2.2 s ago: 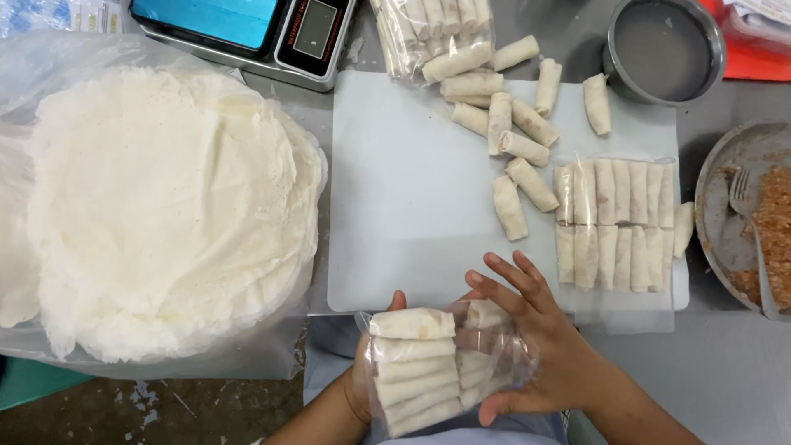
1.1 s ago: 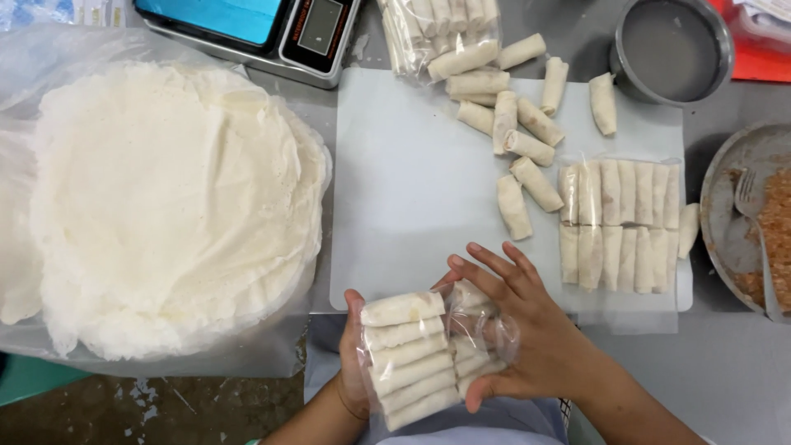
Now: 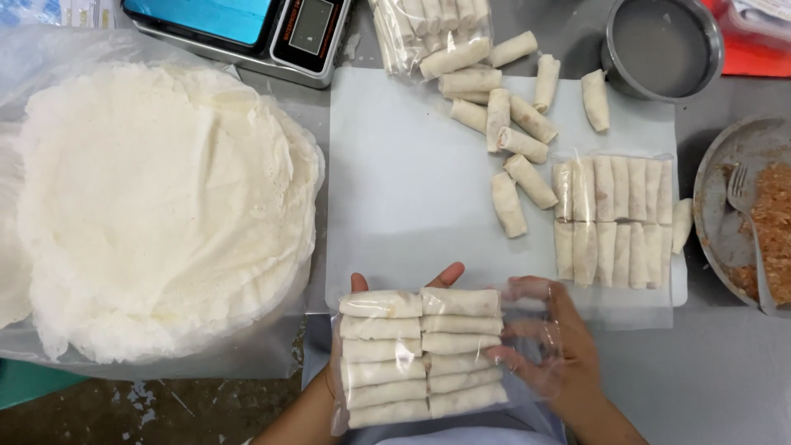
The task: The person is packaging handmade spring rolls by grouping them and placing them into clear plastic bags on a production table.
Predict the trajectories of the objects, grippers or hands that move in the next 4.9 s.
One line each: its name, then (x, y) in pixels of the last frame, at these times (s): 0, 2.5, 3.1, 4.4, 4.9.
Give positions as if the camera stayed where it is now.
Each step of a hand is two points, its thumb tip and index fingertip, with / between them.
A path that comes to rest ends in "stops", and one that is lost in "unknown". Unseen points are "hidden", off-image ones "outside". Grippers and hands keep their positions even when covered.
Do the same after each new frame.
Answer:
clear bag of spring rolls: (423, 355) (423, 324) (662, 238) (410, 149) (377, 144)
clear bag of spring rolls: (613, 222) (613, 222) (613, 222) (426, 160) hidden
left hand: (348, 271)/(461, 271) (330, 405)/(443, 374) (425, 256)/(464, 248) (393, 188)/(339, 127) (405, 209)/(407, 166)
right hand: (490, 353)/(499, 338) (559, 340)/(562, 283) (759, 308)/(736, 248) (434, 169)/(438, 125) (451, 106)/(461, 66)

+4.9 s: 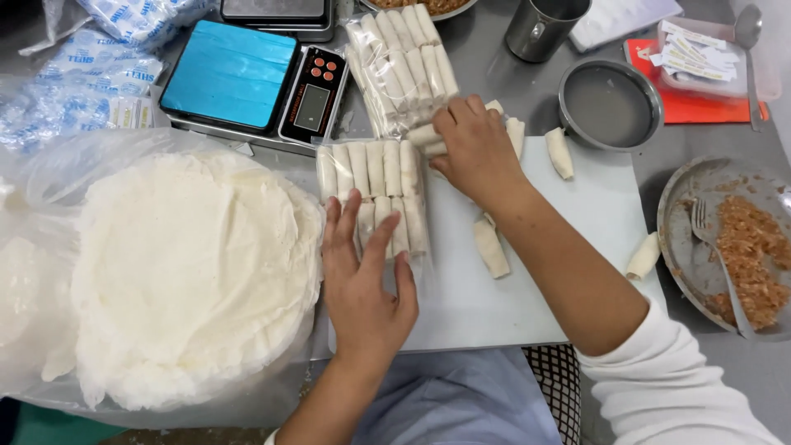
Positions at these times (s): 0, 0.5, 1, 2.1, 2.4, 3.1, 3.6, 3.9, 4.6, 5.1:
bunch of spring rolls: hidden hidden hidden (494, 234) (463, 278) (486, 271) (472, 277) (475, 278) (478, 287) (475, 290)
left hand: (397, 253)/(396, 216) (455, 260)/(471, 237) (464, 157)/(473, 134) (503, 221)/(506, 197) (467, 261)/(478, 249) (495, 261)/(495, 236) (503, 277)/(486, 251) (502, 277)/(486, 253) (487, 278)/(481, 261) (473, 286)/(466, 268)
right hand: (435, 161)/(441, 129) (428, 161)/(443, 131) (552, 258)/(576, 236) (509, 253)/(526, 214) (514, 202)/(500, 192) (500, 280)/(512, 243) (523, 255)/(533, 216) (523, 284)/(528, 255) (508, 307)/(508, 275) (518, 290)/(515, 259)

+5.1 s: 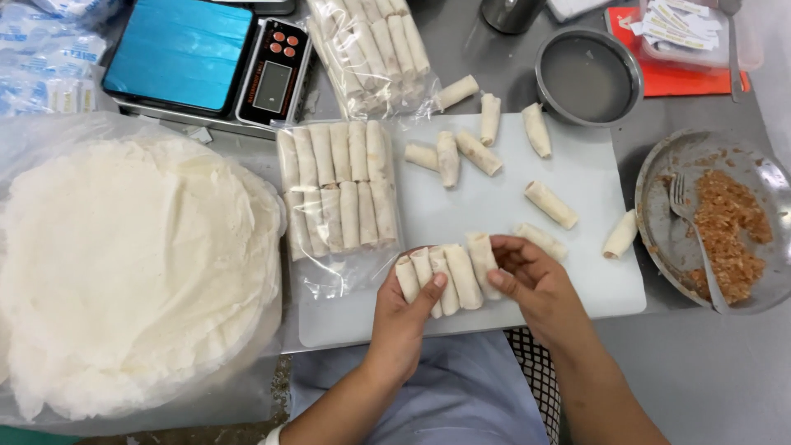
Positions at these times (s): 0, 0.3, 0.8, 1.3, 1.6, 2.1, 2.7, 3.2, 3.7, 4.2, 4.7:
clear plastic bag: hidden hidden hidden hidden hidden hidden (620, 151) (462, 246) (449, 236) (440, 251) (470, 244)
bunch of spring rolls: (445, 277) (460, 284) (448, 283) (446, 275) (444, 270) (443, 274) (441, 347) (357, 366) (449, 327) (617, 287) (626, 294)
left hand: (441, 273)/(435, 254) (457, 283)/(451, 257) (444, 273)/(448, 238) (443, 265)/(451, 240) (442, 260)/(450, 237) (439, 264)/(447, 240) (432, 342)/(452, 303) (351, 367)/(356, 317) (439, 329)/(444, 282) (397, 298)/(415, 297) (483, 323)/(509, 296)
right hand: (488, 275)/(487, 243) (495, 290)/(498, 251) (573, 81)/(567, 67) (541, 18)/(558, 5) (552, 11)/(556, 13) outside/(574, 2) (658, 87)/(651, 152) (465, 181)/(478, 132) (446, 381)/(483, 297) (635, 323)/(608, 265) (637, 328)/(637, 272)

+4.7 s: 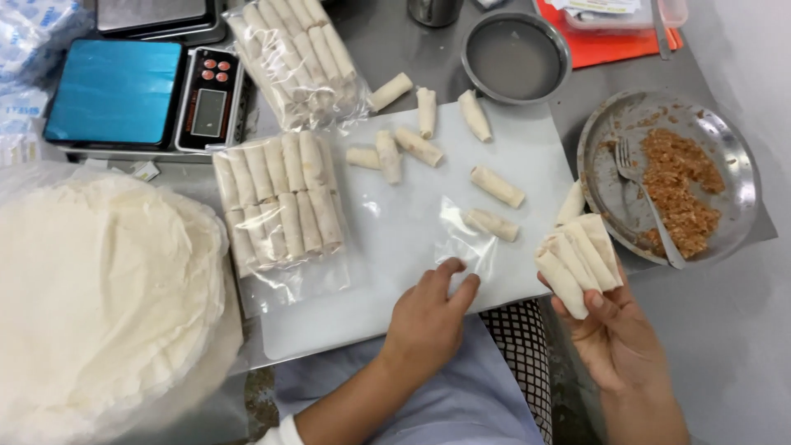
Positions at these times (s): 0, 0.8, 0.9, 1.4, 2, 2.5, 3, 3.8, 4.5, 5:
clear plastic bag: (426, 235) (436, 240) (430, 239) (426, 251) (446, 255) (526, 280) (512, 308) (516, 316) (339, 341) (232, 366)
bunch of spring rolls: (578, 262) (551, 320) (535, 342) (512, 303) (477, 290) (519, 243) (500, 291) (500, 294) (281, 348) (202, 387)
left hand: (449, 311)/(470, 280) (448, 308)/(468, 294) (450, 303)/(478, 284) (451, 317)/(491, 273) (505, 340)/(542, 299) (544, 413)/(586, 390) (455, 281)/(474, 252) (459, 301)/(473, 259) (226, 343)/(267, 306) (157, 398)/(152, 339)
right hand: (590, 294)/(589, 239) (568, 342)/(562, 282) (555, 371)/(531, 297) (523, 331)/(526, 268) (503, 322)/(501, 268) (501, 276)/(571, 220) (500, 333)/(535, 263) (510, 326)/(552, 253) (486, 230)/(493, 211) (378, 165)/(389, 141)

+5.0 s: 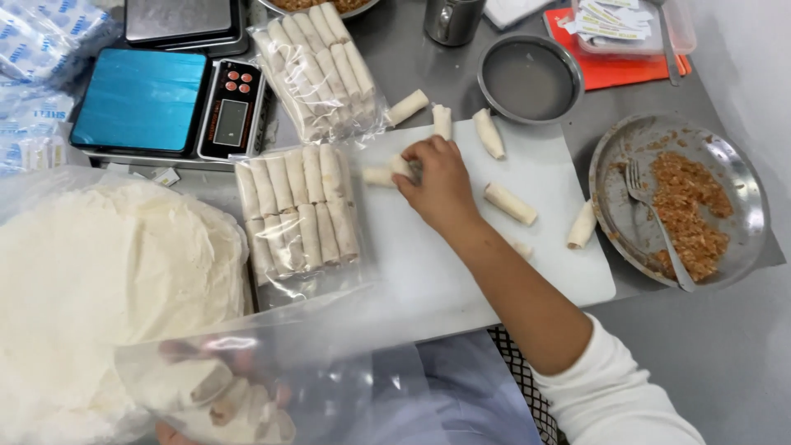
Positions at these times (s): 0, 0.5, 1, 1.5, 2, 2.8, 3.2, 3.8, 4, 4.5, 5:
clear plastic bag: (247, 377) (279, 360) (319, 339) (318, 331) (224, 348) (311, 322) (287, 341) (267, 351) (347, 340) (441, 360) (453, 372)
bunch of spring rolls: (216, 398) (238, 388) (262, 376) (273, 362) (193, 400) (281, 363) (252, 380) (225, 395) (332, 360) (410, 365) (427, 373)
spring roll: (407, 108) (407, 108) (407, 108) (407, 108) (407, 108) (407, 108) (407, 108) (440, 210) (463, 305) (469, 324) (451, 330)
spring roll: (489, 133) (489, 133) (489, 133) (489, 133) (489, 133) (489, 133) (502, 159) stops
spring roll: (403, 167) (424, 257) (465, 283) (452, 249) (457, 243) stops
spring roll: (377, 177) (415, 177) (422, 189) (422, 189) (422, 189) (446, 231) (457, 184) stops
right hand: (394, 179)/(406, 157) (426, 211)/(412, 186) (476, 286)/(448, 263) (471, 241)/(467, 221) (429, 170)/(435, 153) (455, 232)/(454, 213) (495, 169)/(501, 147) (431, 230)/(437, 202) (465, 317)/(447, 286) (493, 344)/(471, 307) (484, 341)/(484, 321)

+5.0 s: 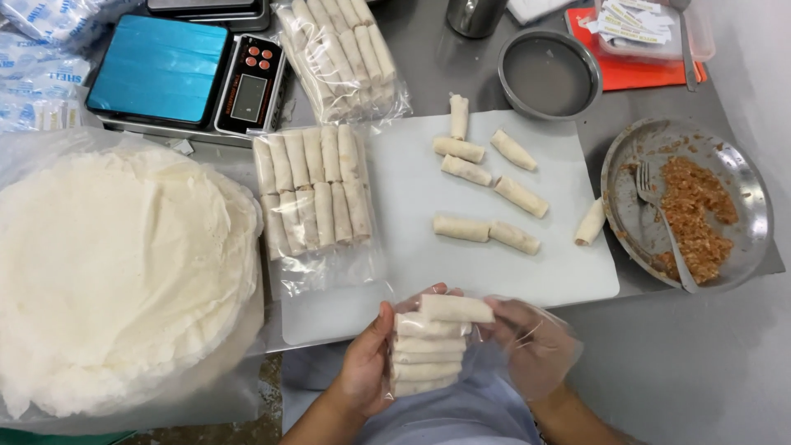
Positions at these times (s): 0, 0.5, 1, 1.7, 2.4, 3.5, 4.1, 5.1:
clear plastic bag: (457, 346) (441, 337) (453, 282) stops
bunch of spring rolls: (428, 354) (412, 345) (378, 251) (378, 251) (378, 251) (378, 251) (378, 251) hidden
spring roll: (456, 309) (424, 293) hidden hidden hidden hidden hidden hidden
spring roll: (514, 150) (514, 150) (514, 150) (514, 150) (514, 150) (514, 150) (514, 150) (472, 227)
spring roll: (461, 227) (461, 227) (461, 227) (461, 227) (461, 227) (476, 234) (465, 240) (438, 238)
spring roll: (467, 171) (467, 171) (467, 171) (467, 171) (462, 183) (456, 238) (449, 244) (426, 237)
spring roll: (459, 150) (459, 150) (459, 172) (460, 207) (408, 222) (416, 238) (416, 246) (401, 237)
spring roll: (515, 237) (516, 235) (548, 216) (491, 203) (429, 213) (439, 236) (433, 243) (415, 229)
spring roll: (522, 197) (522, 197) (522, 197) (522, 197) (522, 197) (522, 197) (493, 210) (454, 229)
left hand: (386, 302)/(443, 290) (412, 299)/(426, 303) (455, 172)/(468, 147) (470, 193)/(466, 175) (428, 206)/(428, 188) (460, 236)/(444, 208) (450, 236)/(442, 214) (439, 229)/(428, 202)
right hand: (486, 323)/(487, 304) (523, 249)/(524, 225) (567, 215)/(542, 199) (483, 229)/(500, 186) (461, 195)/(463, 174) (476, 250)/(483, 214) (493, 226)/(499, 196) (473, 240)/(478, 213)

